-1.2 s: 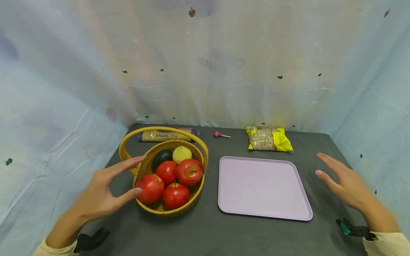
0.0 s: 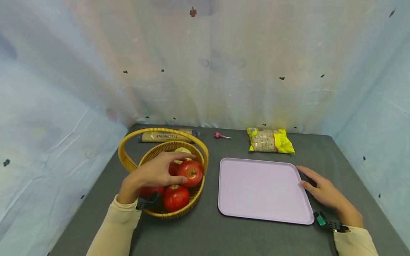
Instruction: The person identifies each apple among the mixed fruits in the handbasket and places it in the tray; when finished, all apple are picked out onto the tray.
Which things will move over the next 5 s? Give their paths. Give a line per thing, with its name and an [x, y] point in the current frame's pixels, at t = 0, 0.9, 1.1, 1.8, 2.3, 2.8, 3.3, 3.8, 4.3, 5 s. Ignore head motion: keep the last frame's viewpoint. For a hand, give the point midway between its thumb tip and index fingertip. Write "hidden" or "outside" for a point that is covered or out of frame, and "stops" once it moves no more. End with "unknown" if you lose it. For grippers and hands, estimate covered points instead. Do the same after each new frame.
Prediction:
red apple with stem: [190, 174] [190, 174] [187, 174] [197, 187] [245, 185] [271, 178] [283, 175] [287, 174] stops
left hand: [188, 170] [191, 174] [189, 174] [198, 187] [247, 186] [274, 179] [285, 174] [286, 172] [288, 175] [252, 206]

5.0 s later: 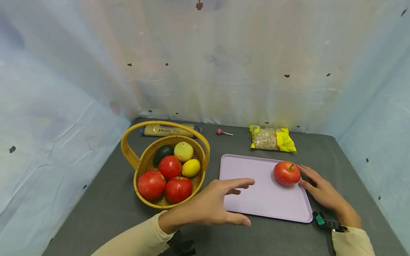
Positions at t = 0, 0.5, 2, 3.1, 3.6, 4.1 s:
large red pomegranate-like fruit: [152, 185] [152, 185] [155, 186] [226, 185] [260, 184] [298, 188]
left hand: [251, 202] [179, 193] [159, 192] [228, 187] [264, 185] [302, 189]

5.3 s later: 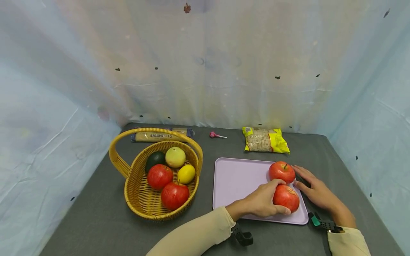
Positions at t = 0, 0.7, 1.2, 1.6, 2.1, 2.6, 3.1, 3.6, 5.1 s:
small round red fruit: [160, 176] [160, 176] [160, 176] [160, 176] [160, 176] [160, 176] [160, 176] [155, 175] [250, 176]
left hand: [286, 199] [282, 201] [261, 203] [208, 198] [156, 182] [157, 175] [159, 173] [156, 172] [251, 173]

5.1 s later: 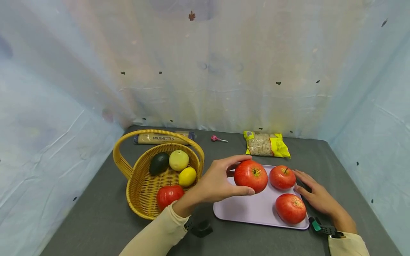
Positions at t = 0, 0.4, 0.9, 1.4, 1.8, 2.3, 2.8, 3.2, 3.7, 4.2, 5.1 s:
small round red fruit: [250, 177] [261, 171] [258, 174] [253, 176] stops
left hand: [252, 175] [262, 170] [260, 172] [254, 174] [250, 174] [249, 173] [256, 175] [218, 195] [163, 193] [154, 190] [172, 196]

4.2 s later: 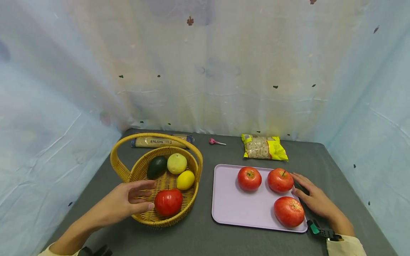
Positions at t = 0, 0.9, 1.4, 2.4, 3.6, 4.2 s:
deep red apple with stem: [168, 202] [172, 203] [171, 201] [188, 197] [260, 207] [260, 209]
left hand: [152, 194] [170, 200] [170, 200] [186, 196] [260, 208] [262, 210]

